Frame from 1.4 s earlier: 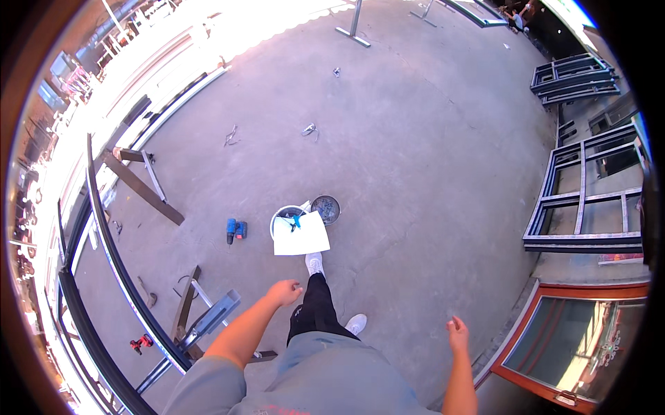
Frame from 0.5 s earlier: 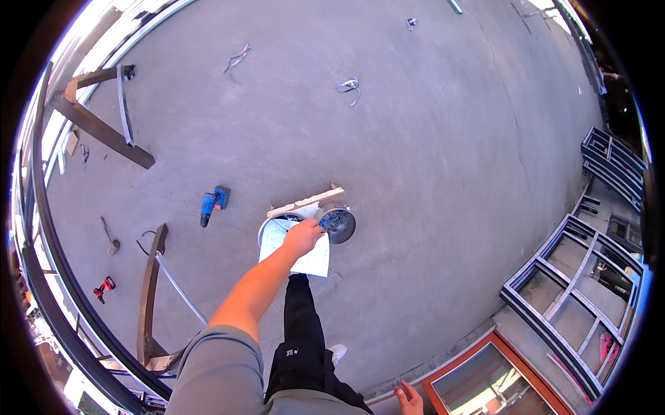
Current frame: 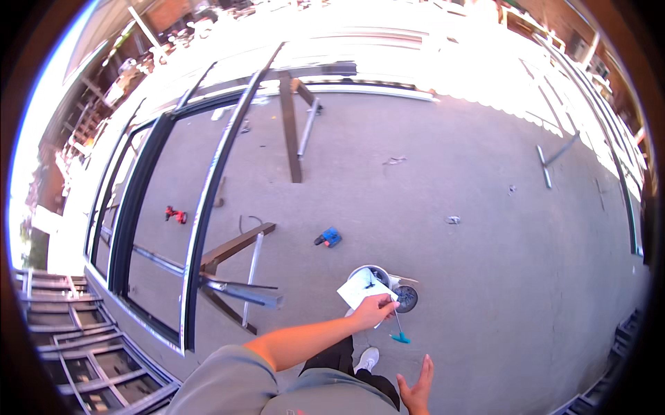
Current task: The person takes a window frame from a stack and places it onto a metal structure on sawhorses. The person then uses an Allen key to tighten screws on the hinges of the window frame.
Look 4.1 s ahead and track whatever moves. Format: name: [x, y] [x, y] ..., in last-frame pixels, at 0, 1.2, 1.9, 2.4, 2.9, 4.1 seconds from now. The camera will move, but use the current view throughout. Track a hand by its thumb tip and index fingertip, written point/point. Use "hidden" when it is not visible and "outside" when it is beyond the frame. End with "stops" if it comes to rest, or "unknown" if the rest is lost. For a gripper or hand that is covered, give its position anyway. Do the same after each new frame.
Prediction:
teal T-handle Allen key: [400, 335] [160, 382] [122, 311] [119, 294] [107, 283] [109, 280]
black aluminium window sash with white printed tape: [127, 197] [127, 197] [127, 197] [127, 197] [131, 217] [98, 232]
left hand: [395, 304]/[392, 309] [172, 408]/[177, 408] [124, 364]/[129, 365] [103, 300]/[107, 301] [95, 256]/[100, 260] [35, 257]/[41, 251]
right hand: [399, 377]/[423, 359] [172, 373]/[173, 370] [134, 312]/[139, 311] [129, 296]/[135, 297] [117, 286]/[125, 291] [117, 286]/[128, 288]

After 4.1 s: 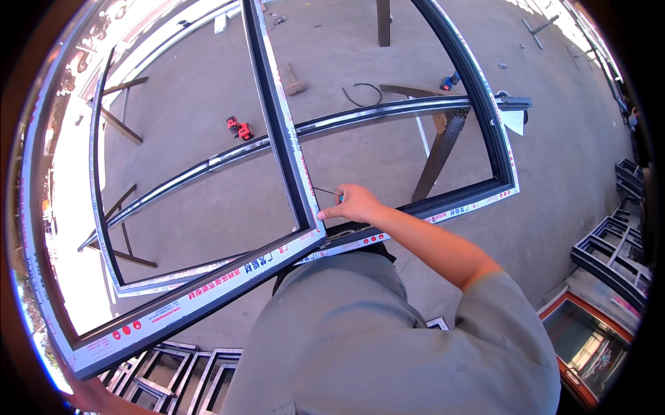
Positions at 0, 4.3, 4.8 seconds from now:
teal T-handle Allen key: [340, 197] [337, 170] [392, 151]
black aluminium window sash with white printed tape: [177, 166] [208, 172] [219, 179]
right hand: [318, 220]/[340, 208] [329, 167]/[330, 169] [348, 155]/[344, 157]

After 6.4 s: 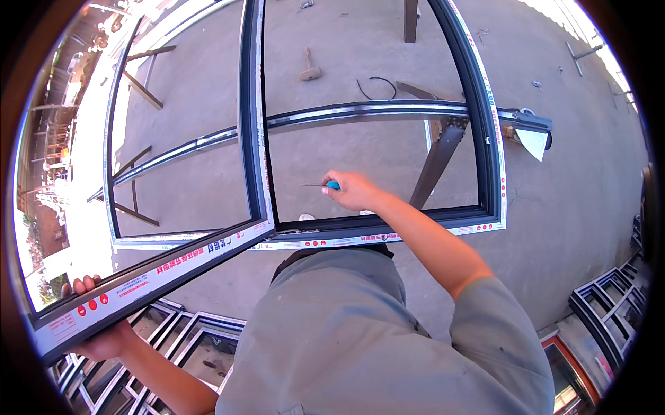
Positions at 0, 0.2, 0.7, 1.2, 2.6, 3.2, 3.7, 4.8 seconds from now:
teal T-handle Allen key: [331, 186] [325, 203] [305, 221] [298, 214] [138, 226] [152, 221] [149, 211] [333, 191]
black aluminium window sash with white printed tape: [203, 197] [211, 192] [217, 205] [220, 210] [150, 245] [187, 214] [211, 213] [254, 181]
left hand: [62, 344]/[71, 289] [62, 339]/[69, 283] [61, 331]/[68, 303] [65, 328]/[71, 310] [95, 208]/[108, 232] [79, 225]/[100, 240] [75, 219]/[93, 239] [124, 235]/[150, 246]
right hand: [324, 193]/[326, 184] [319, 211]/[318, 198] [312, 226]/[308, 224] [298, 225]/[304, 223] [141, 225]/[145, 214] [279, 168]/[300, 147] [269, 168]/[295, 149] [327, 196]/[318, 195]

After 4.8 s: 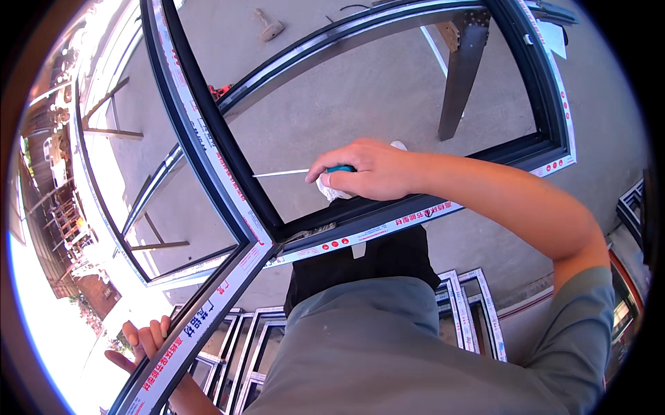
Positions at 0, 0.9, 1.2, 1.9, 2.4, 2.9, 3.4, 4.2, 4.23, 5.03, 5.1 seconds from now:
teal T-handle Allen key: [332, 169] [308, 219] [309, 218] [294, 228] [292, 231] [304, 219] [290, 231] [315, 224] [315, 221] [289, 225] [290, 225]
black aluminium window sash with white printed tape: [223, 197] [198, 214] [195, 219] [197, 202] [194, 208] [195, 209] [195, 212] [199, 215] [200, 216] [206, 213] [206, 214]
left hand: [111, 346]/[138, 345] [111, 318]/[151, 342] [110, 319]/[151, 344] [182, 328]/[192, 323] [189, 345]/[191, 334] [183, 340]/[188, 339] [189, 342]/[192, 333] [189, 342]/[192, 333] [190, 341]/[193, 331] [194, 339]/[195, 327] [195, 339]/[196, 327]
right hand: [326, 182]/[315, 181] [323, 220]/[329, 221] [324, 219]/[329, 219] [328, 235]/[305, 226] [331, 238]/[308, 232] [307, 220]/[309, 227] [327, 230]/[305, 227] [314, 226]/[302, 221] [315, 225]/[300, 216] [313, 231]/[307, 226] [311, 229]/[306, 227]

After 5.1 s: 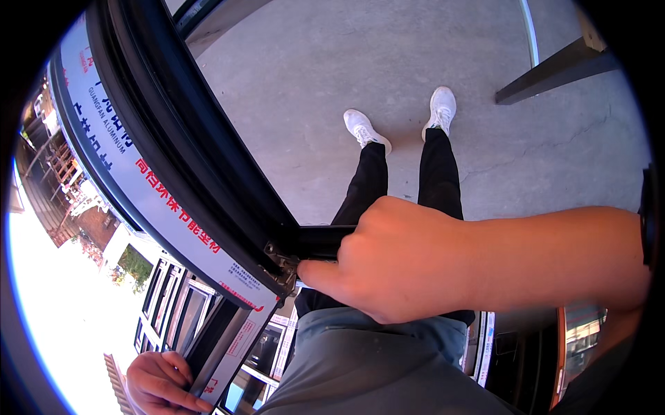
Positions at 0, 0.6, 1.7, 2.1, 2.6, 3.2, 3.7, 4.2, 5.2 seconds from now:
teal T-handle Allen key: [311, 264] [322, 258] [379, 272] [348, 255] [360, 262] [370, 267] [403, 149] [313, 130] [258, 174]
black aluminium window sash with white printed tape: [171, 213] [172, 214] [177, 211] [177, 212] [178, 209] [191, 214] [184, 212] [184, 210] [187, 220]
left hand: outside/[193, 403] outside/[193, 399] outside/[194, 397] outside/[190, 395] outside/[192, 396] outside/[207, 402] outside/[203, 398] outside/[205, 404] outside
right hand: [350, 278]/[339, 266] [344, 294]/[352, 268] [337, 280]/[319, 274] [401, 260]/[401, 245] [390, 267]/[405, 247] [387, 293]/[418, 280] [416, 172]/[399, 125] [344, 142]/[320, 147] [254, 176]/[253, 168]

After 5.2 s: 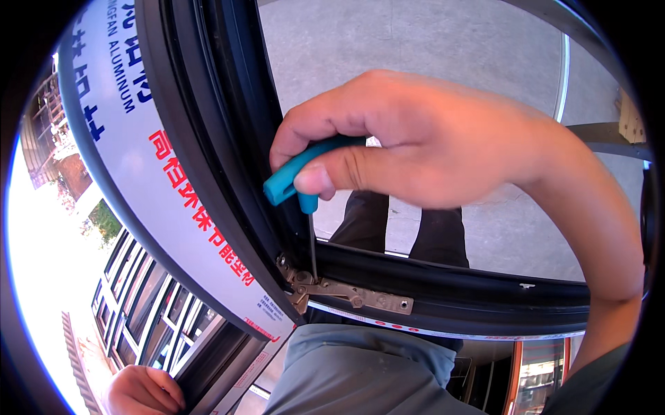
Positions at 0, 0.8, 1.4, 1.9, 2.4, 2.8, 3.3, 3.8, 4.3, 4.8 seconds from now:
teal T-handle Allen key: [308, 182] [316, 277] [281, 166] [278, 184] [287, 148] [434, 174] [507, 180] [456, 192] [402, 204] [433, 310]
black aluminium window sash with white printed tape: [182, 207] [173, 205] [192, 192] [189, 198] [183, 207] [177, 203] [174, 208] [166, 207] stops
left hand: outside outside outside outside outside outside outside outside/[186, 408] outside/[185, 409] outside/[192, 408]
right hand: [309, 187]/[297, 171] [285, 199]/[287, 188] [254, 191]/[249, 172] [236, 171]/[227, 175] [260, 157]/[253, 143] [560, 232]/[483, 181] [537, 238]/[495, 184] [483, 231]/[445, 176] [433, 210]/[387, 155] [439, 240]/[388, 177]

